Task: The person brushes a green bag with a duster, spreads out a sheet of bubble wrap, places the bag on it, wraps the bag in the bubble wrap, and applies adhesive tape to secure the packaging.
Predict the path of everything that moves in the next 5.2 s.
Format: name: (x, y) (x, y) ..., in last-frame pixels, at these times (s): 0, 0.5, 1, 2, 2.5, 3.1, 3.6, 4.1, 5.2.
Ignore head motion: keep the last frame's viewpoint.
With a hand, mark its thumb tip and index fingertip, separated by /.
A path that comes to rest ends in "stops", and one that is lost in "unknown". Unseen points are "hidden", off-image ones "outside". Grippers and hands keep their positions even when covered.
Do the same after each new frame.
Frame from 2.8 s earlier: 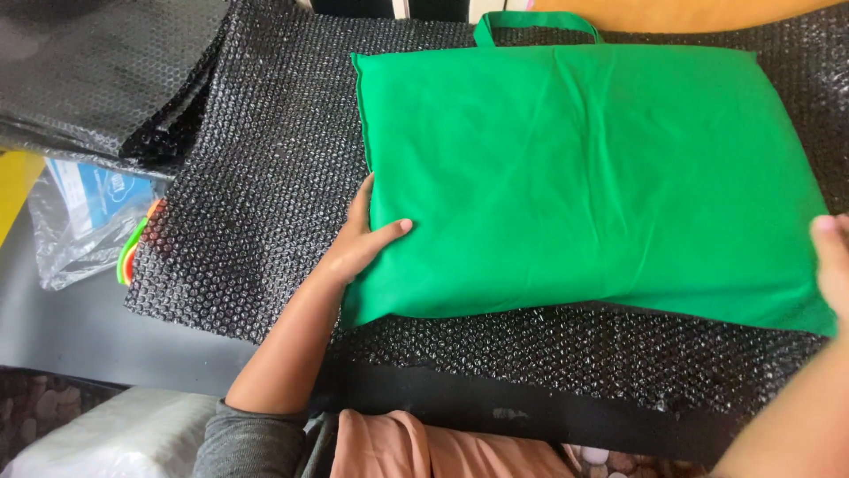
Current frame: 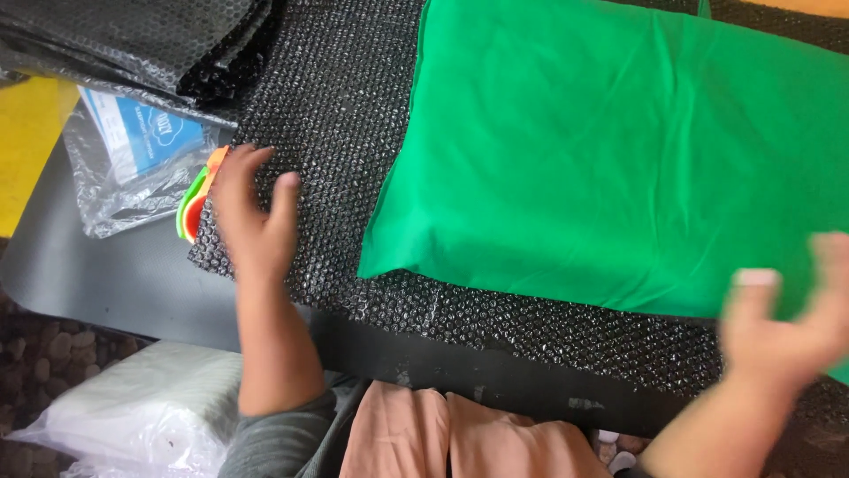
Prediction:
green fabric bag: (630, 159) (606, 148) (608, 154) (663, 154) (663, 154) (663, 154) (663, 154) (655, 156) (572, 158)
black bubble wrap sheet: (338, 173) (306, 174) (308, 172) (295, 161) (427, 174) (463, 149) (469, 144) (471, 190) (593, 343)
left hand: (287, 174)/(269, 150) (226, 223)/(195, 217) (212, 229)/(187, 221) (280, 191)/(264, 179) (500, 281)/(497, 276) (420, 266)/(397, 175) (446, 214)/(437, 131) (441, 170)/(440, 141) (418, 183)/(407, 91)
right hand: (702, 269)/(746, 232) (408, 248)/(380, 232) (414, 209)/(394, 208) (425, 231)/(411, 172) (490, 182)/(478, 158) (496, 215)/(487, 202) (513, 216)/(502, 193) outside outside

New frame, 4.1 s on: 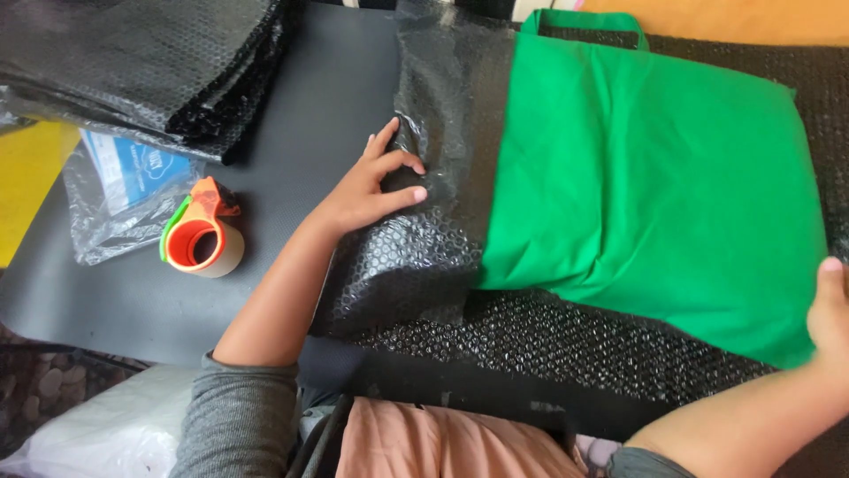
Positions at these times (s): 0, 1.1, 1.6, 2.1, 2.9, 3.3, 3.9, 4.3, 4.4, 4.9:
green fabric bag: (617, 186) (541, 189) (536, 195) stops
black bubble wrap sheet: (444, 219) (554, 353) (662, 318) (791, 277) (541, 219) (538, 223) (547, 229) (527, 215) (525, 218) (523, 221)
left hand: (424, 202)/(423, 176) (403, 214)/(393, 133) (437, 292)/(427, 188) (447, 267)/(448, 196) (386, 214)/(366, 215) (408, 219)/(386, 205) (470, 78)/(472, 68) (388, 137)/(394, 126) stops
right hand: (834, 262)/(821, 265) (806, 259)/(825, 243) unknown

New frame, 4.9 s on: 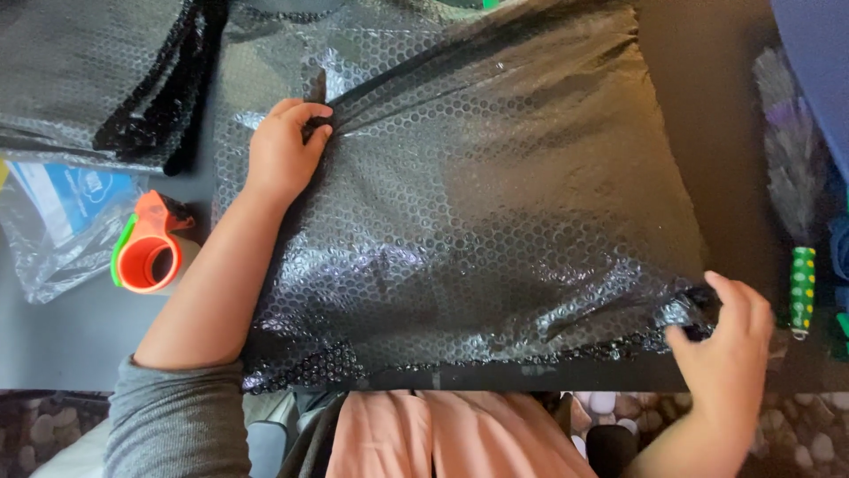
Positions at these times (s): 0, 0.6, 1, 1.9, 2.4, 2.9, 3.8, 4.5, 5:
black bubble wrap sheet: (471, 193) (460, 188) (462, 180) (443, 128) (445, 136) (447, 129) (454, 128) (444, 124) (451, 114)
left hand: (326, 129)/(327, 116) (330, 128)/(329, 116) (335, 132)/(336, 120) (349, 123)/(347, 107) (355, 124)/(351, 107) (359, 123)/(356, 106) (336, 159)/(336, 117) (369, 218)/(354, 145) (303, 171)/(298, 120)
right hand: (679, 328)/(713, 276) (680, 357)/(653, 328) (737, 224)/(734, 170) outside (561, 38)/(580, 2) outside (426, 254)/(414, 173) (379, 195)/(355, 163) (358, 224)/(340, 191)

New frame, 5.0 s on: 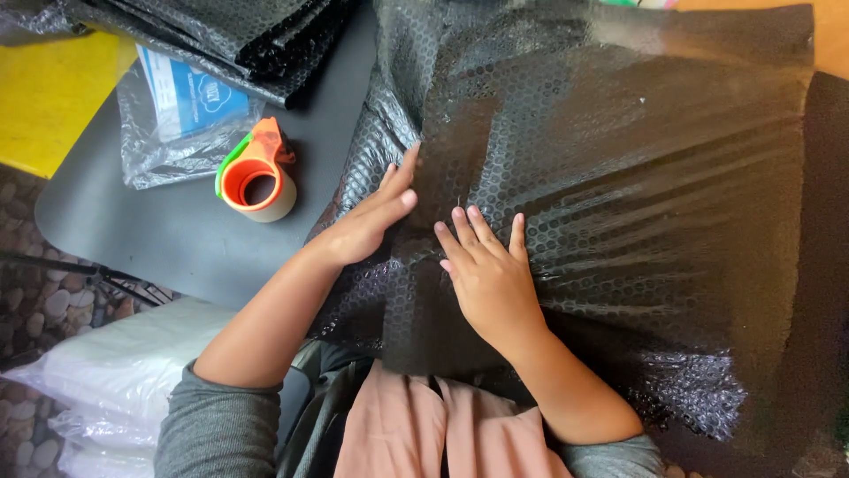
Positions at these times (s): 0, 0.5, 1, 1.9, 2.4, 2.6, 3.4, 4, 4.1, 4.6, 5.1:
black bubble wrap sheet: (577, 193) (571, 199) (579, 204) (580, 213) (570, 214) (564, 212) (564, 202) (571, 173) (577, 178) (571, 179) (577, 171)
left hand: (415, 200)/(423, 147) (423, 211)/(450, 166) (416, 183)/(432, 144) (423, 193)/(417, 125) (424, 193)/(440, 149) (423, 190)/(440, 145) (428, 176)/(443, 135) (442, 132)/(452, 94) (443, 132)/(452, 94) (444, 131)/(452, 92) (428, 126)/(432, 86)
right hand: (443, 261)/(437, 224) (431, 259)/(433, 216) (458, 244)/(449, 212) (393, 273)/(405, 226) (451, 356)/(440, 300) (580, 390)/(574, 344) (486, 316)/(500, 264) (543, 271)/(518, 266) (528, 279)/(507, 277) (497, 203)/(503, 159) (444, 189)/(455, 137)

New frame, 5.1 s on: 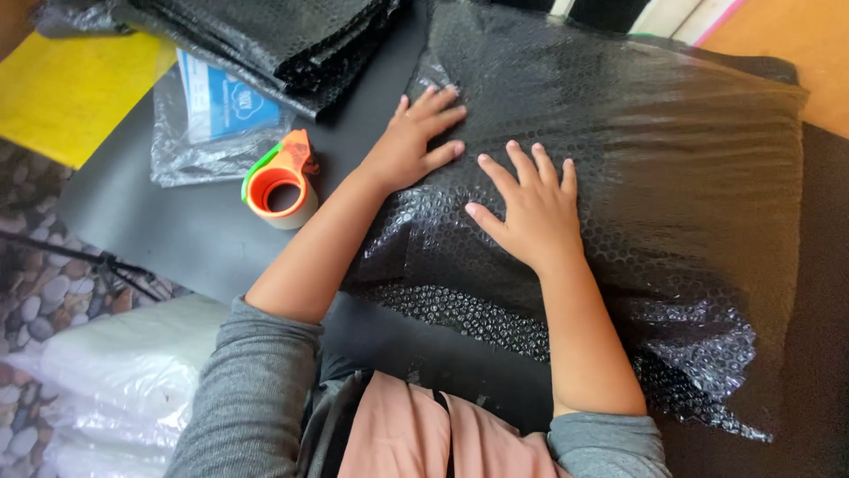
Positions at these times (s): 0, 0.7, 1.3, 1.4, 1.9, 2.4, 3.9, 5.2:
orange and green tape dispenser: (281, 183) (257, 186) (502, 215) (533, 220) (541, 221) (537, 217) (486, 256) (484, 264)
left hand: (457, 144)/(463, 107) (280, 219)/(219, 177) (478, 289)/(469, 160) (511, 291)/(513, 167) (526, 292)/(531, 172) (522, 286)/(500, 237) (475, 329)/(418, 285) (466, 316)/(415, 302)
right hand: (468, 205)/(482, 157) (451, 221)/(463, 165) (600, 222)/(619, 168) (621, 215)/(646, 160) (581, 205)/(610, 169) (614, 187)/(618, 208) (652, 274)/(680, 288) (657, 276)/(698, 303)

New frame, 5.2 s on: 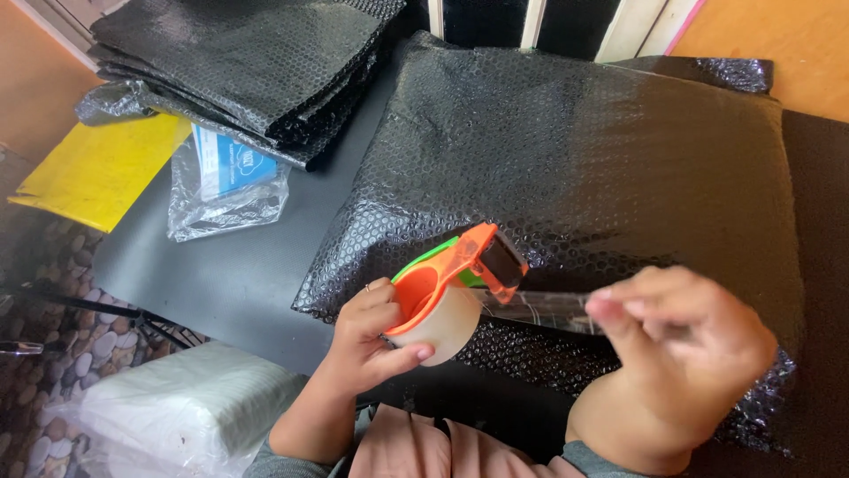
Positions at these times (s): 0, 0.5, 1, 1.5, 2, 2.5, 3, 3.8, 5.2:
black bubble wrap sheet: (570, 212) (570, 212) (570, 212) (570, 212) (570, 212) (570, 212) (605, 198) (601, 196) (548, 149)
orange and green tape dispenser: (444, 295) (414, 308) (374, 335) (231, 262) (212, 268) (255, 269) stops
strip of clear tape: (541, 309) (522, 258) (454, 283) (539, 206) (568, 138) (602, 154) (574, 178) (542, 176) (484, 126)
left hand: (428, 347)/(386, 337) (394, 359)/(370, 339) (340, 401)/(323, 376) (269, 300)/(224, 333) (254, 284)/(225, 300) (448, 189)/(454, 150) (462, 195)/(474, 193) (475, 191)/(468, 150) (502, 190)/(503, 158)
right hand: (594, 294)/(639, 317) (534, 222)/(562, 231) (443, 274)/(472, 271) (567, 229)/(586, 224) (512, 245)/(548, 151) (543, 228)/(589, 158) (528, 230)/(564, 184) (515, 237)/(537, 189) (498, 114)/(486, 120)

